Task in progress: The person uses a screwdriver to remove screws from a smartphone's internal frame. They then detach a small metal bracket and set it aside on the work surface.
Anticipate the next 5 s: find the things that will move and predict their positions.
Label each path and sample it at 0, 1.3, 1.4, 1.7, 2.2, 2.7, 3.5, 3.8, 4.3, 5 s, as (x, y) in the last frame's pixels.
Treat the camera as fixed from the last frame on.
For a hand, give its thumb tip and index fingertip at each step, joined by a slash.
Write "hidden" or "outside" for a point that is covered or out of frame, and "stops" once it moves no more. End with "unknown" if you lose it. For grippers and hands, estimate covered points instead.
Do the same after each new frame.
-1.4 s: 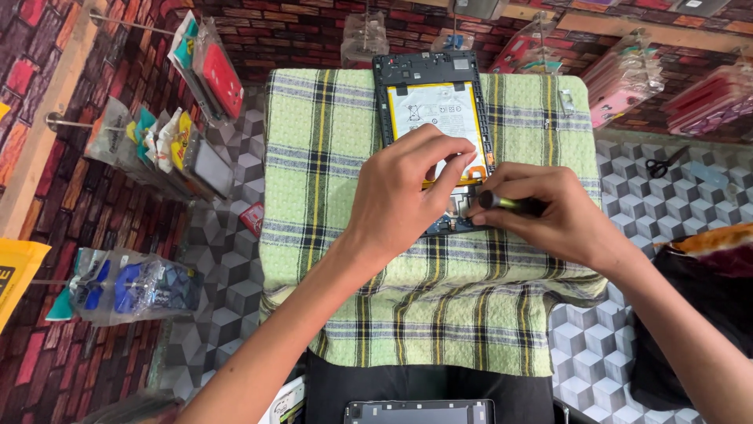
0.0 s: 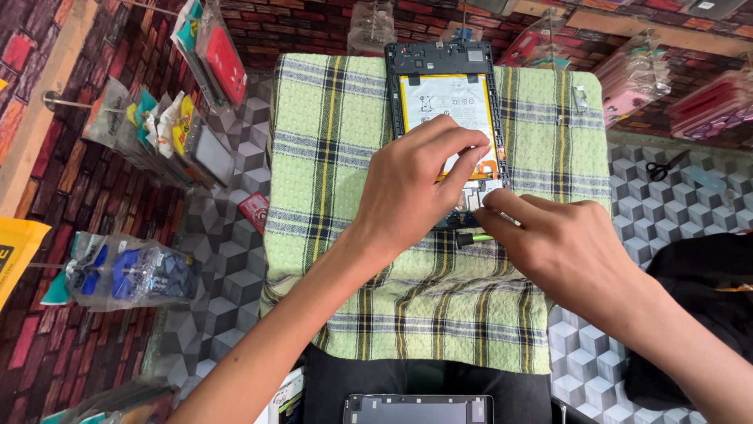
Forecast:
black and green precision screwdriver: (480, 238) (612, 201) (611, 201) (600, 193) (572, 191) (568, 193) (559, 202) (558, 202) (527, 206) (533, 189)
left hand: (483, 152)/(481, 148) (468, 198)/(487, 212) (468, 198)/(485, 212) (467, 197)/(485, 211) (464, 193)/(481, 205) (465, 193)/(481, 205) (457, 193)/(476, 205) (460, 193)/(477, 205) (462, 186)/(474, 197) (467, 181)/(506, 149)
right hand: (512, 237)/(491, 221) (586, 205)/(604, 163) (585, 208)/(610, 161) (575, 201)/(654, 157) (557, 194)/(633, 169) (553, 194)/(631, 168) (532, 214)/(621, 190) (534, 212)/(621, 190) (506, 219)/(566, 181) (515, 210)/(574, 179)

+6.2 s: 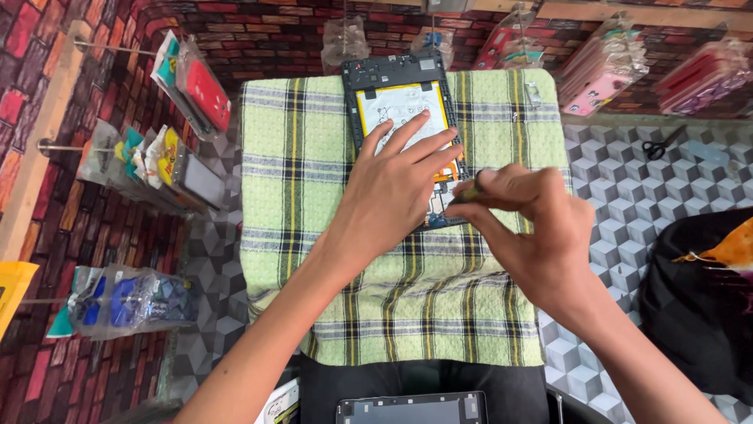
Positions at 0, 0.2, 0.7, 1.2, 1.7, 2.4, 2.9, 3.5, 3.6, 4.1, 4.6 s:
black and green precision screwdriver: (467, 192) (459, 193) (467, 191) (468, 195) (458, 193) (486, 192) (463, 196) (473, 186) (462, 194) (470, 195) (475, 194)
right hand: (462, 204)/(502, 184) (463, 212)/(492, 189) (460, 205)/(499, 178) (466, 209)/(504, 181) (449, 211)/(485, 182) (470, 207)/(520, 183) (465, 212)/(499, 186) (461, 203)/(501, 168) (463, 207)/(492, 175) (458, 207)/(502, 187) (460, 216)/(504, 185)

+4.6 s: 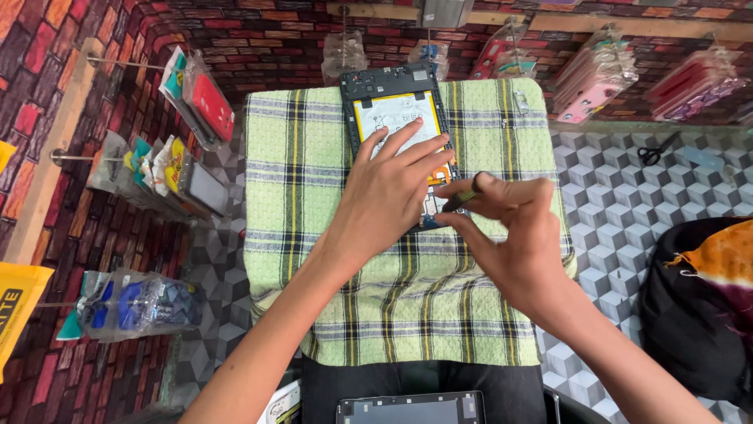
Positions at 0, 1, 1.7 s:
black and green precision screwdriver: (464, 196) (512, 210) (490, 196)
left hand: (423, 181)/(446, 154) (377, 140)/(373, 101) (344, 73)/(333, 60)
right hand: (451, 216)/(489, 186) (476, 225)/(509, 169) (474, 209)/(493, 192)

